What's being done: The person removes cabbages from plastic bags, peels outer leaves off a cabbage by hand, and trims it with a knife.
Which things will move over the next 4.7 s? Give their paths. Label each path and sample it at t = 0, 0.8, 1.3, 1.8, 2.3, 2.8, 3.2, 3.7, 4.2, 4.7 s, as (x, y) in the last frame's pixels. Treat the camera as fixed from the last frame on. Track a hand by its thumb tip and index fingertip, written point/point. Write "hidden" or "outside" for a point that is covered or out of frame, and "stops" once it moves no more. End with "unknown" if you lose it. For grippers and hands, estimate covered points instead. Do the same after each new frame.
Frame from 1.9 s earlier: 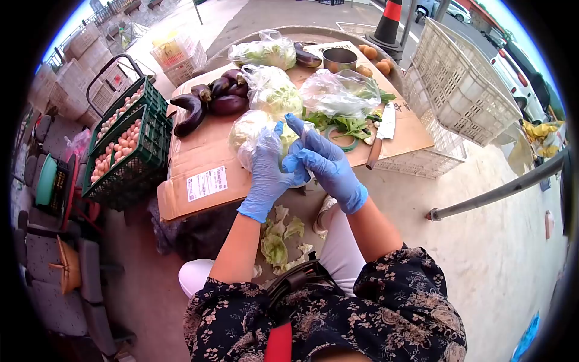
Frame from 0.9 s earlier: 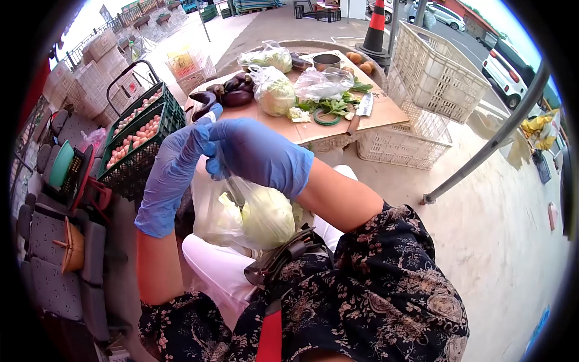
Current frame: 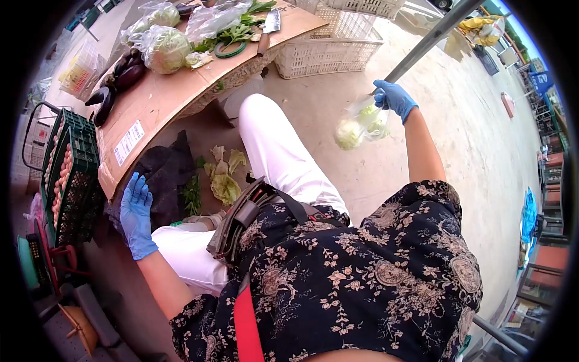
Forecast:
clear plastic bag with two small cabbages: (361, 125) (341, 141) stops
clear plastic cabbage bag with handles: (163, 48) (163, 48) (163, 48) (163, 48) (163, 45) (144, 77) (131, 106) (130, 97) (119, 70) (119, 70)
large pale green cabbage: (166, 51) (166, 51) (166, 51) (166, 51) (166, 51) (123, 106) (117, 130) (115, 118) (113, 111) (113, 111)
smaller pale green cabbage: hidden hidden hidden hidden (151, 34) (158, 58) (143, 82) (147, 77) stops
large empty clear plastic bag: (215, 20) (215, 20) (215, 20) (215, 20) (215, 20) (215, 20) (215, 20) (218, 2) (171, 5) (171, 19)
left hand: (128, 191)/(135, 176) (165, 142)/(177, 128) (206, 118)/(221, 107) (135, 110)/(140, 98) (132, 79)/(140, 80) (110, 85)/(104, 86) (101, 124)/(98, 116) (107, 115)/(100, 108) (128, 51)/(105, 60) (116, 43)/(122, 43)
right hand: (375, 81)/(375, 92) (351, 124)/(355, 128) (344, 114)/(347, 118) (185, 51)/(194, 42) (143, 38)/(159, 30) (120, 88)/(132, 89) (135, 125)/(142, 133) (220, 11)/outside outside (221, 3)/(218, 2)

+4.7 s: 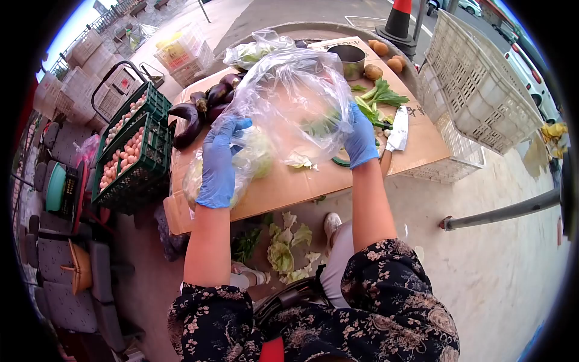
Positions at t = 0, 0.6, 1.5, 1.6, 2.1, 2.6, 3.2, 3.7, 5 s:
clear plastic cabbage bag with handles: (237, 167) (237, 167) (237, 167) (237, 167) (237, 167) (224, 157) (224, 168) stops
large empty clear plastic bag: (291, 101) (289, 124) (339, 97) (334, 98) (322, 106) stops
left hand: (232, 119)/(237, 117) (217, 137)/(227, 125) (286, 97)/(283, 80) (283, 108)/(279, 93) (194, 165)/(191, 149) (209, 184)/(210, 158) (218, 177)/(213, 167) (220, 174)/(212, 166) (221, 171)/(216, 168)
right hand: (344, 110)/(341, 103) (298, 160)/(304, 141) (365, 96)/(358, 90) (355, 97)/(344, 94) (360, 89)/(339, 80) (218, 191)/(216, 185) (232, 184)/(236, 181) (223, 159)/(223, 156) (228, 162)/(224, 156)

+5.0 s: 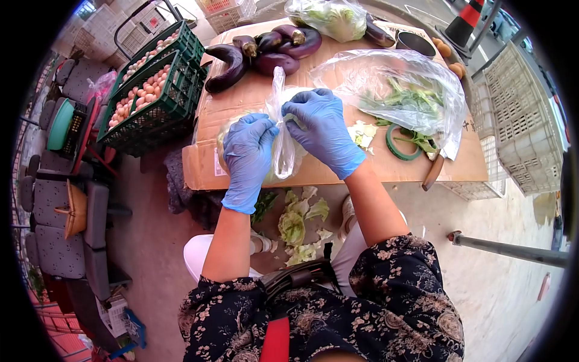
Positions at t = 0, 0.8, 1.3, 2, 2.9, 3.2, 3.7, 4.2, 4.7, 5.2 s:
clear plastic cabbage bag with handles: (280, 131) (283, 136) (285, 138) (284, 136) (288, 142) (287, 141) (289, 139) (286, 130) (284, 127) (282, 127)
left hand: (276, 129)/(271, 124) (276, 130)/(270, 124) (277, 132)/(272, 129) (278, 127)/(274, 120) (280, 131)/(278, 127) (276, 131)/(275, 127) (280, 130)/(279, 123) (283, 129)/(276, 120) (281, 130)/(273, 130) (247, 113)/(251, 109)
right hand: (290, 121)/(288, 113) (291, 126)/(292, 119) (288, 130)/(291, 123) (293, 122)/(297, 117) (292, 128)/(295, 123) (291, 122)/(295, 115) (292, 127)/(296, 120) (292, 119)/(295, 113) (293, 121)/(288, 114) (307, 103)/(305, 96)

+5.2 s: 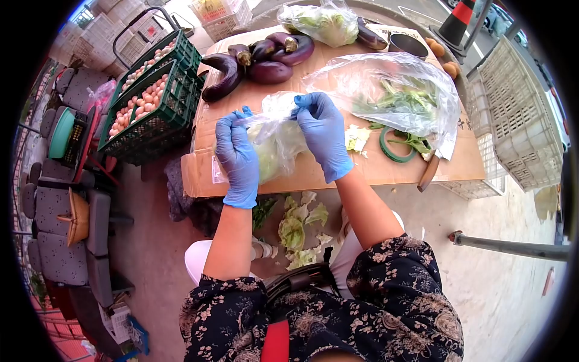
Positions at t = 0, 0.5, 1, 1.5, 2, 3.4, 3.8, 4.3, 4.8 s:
clear plastic cabbage bag with handles: (274, 134) (271, 135) (277, 129) (269, 129) (277, 136) (283, 119) (278, 113) (245, 119) (255, 128)
large pale green cabbage: (260, 156) (260, 156) (260, 156) (260, 156) (260, 156) (255, 140) (278, 113) (336, 107) (242, 290)
left hand: (240, 122)/(243, 118) (224, 127)/(227, 101) (236, 119)/(232, 120) (194, 121)/(199, 111) (264, 157)/(256, 150) (212, 131)/(224, 121) (200, 112)/(207, 104) (204, 134)/(209, 126) (155, 264)/(160, 208)
right hand: (297, 110)/(295, 103) (320, 90)/(311, 86) (330, 108)/(332, 107) (346, 114)/(336, 93) (292, 143)/(307, 145) (262, 177)/(303, 112) (281, 154)/(307, 101) (331, 145)/(303, 102) (259, 240)/(240, 215)

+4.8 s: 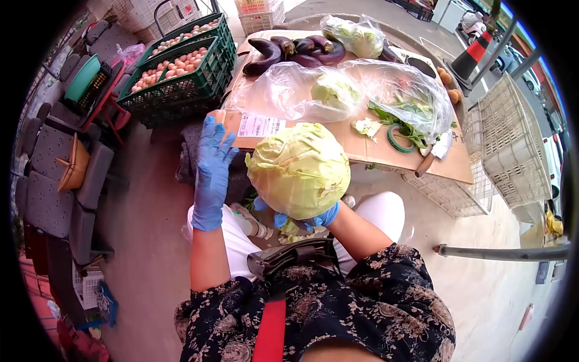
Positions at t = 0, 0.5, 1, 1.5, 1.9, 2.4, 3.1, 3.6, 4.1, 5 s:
large pale green cabbage: (299, 170) (232, 236) (227, 242) (236, 231) (236, 224) (233, 220) (224, 220) (230, 217) (210, 211) (235, 213)
left hand: (199, 159)/(213, 123) (209, 235)/(226, 213) (202, 234)/(223, 215) (207, 224)/(228, 204) (208, 219)/(233, 199) (201, 220)/(223, 200) (193, 230)/(211, 203) (195, 235)/(218, 207) (182, 222)/(203, 194) (207, 223)/(226, 199)
right hand: (293, 170)/(278, 151) (276, 217)/(276, 220) (217, 254)/(216, 249) (213, 231)/(210, 219) (234, 213)/(229, 216) (228, 238)/(215, 221) (235, 230)/(248, 218) (242, 218)/(254, 208) (286, 198)/(300, 173) (244, 239)/(244, 227)

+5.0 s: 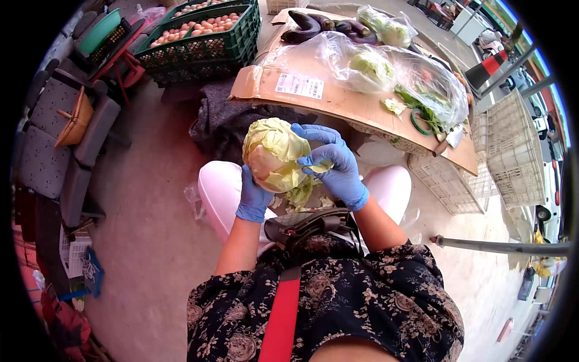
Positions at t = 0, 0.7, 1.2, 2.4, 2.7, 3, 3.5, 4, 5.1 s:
large pale green cabbage: (276, 155) (274, 160) (280, 174) (292, 191) (290, 187) (291, 183) (297, 182) (300, 186) (297, 196)
torn pale green cabbage leaf: hidden hidden (324, 158) (339, 148) hidden hidden hidden hidden hidden
left hand: (241, 164)/(262, 145) (237, 170)/(257, 152) (244, 176)/(265, 160) (258, 173)/(287, 164) (260, 170)/(281, 164) (253, 174)/(278, 164) (263, 165)/(291, 160) (265, 171)/(290, 166) (261, 184)/(298, 164)
right hand: (299, 172)/(305, 156) (314, 157)/(325, 129) (326, 139)/(320, 137) (367, 120)/(363, 115) (327, 177)/(323, 135) (341, 140)/(334, 131) (322, 187)/(308, 162) (318, 174)/(312, 145) (336, 142)/(340, 137)

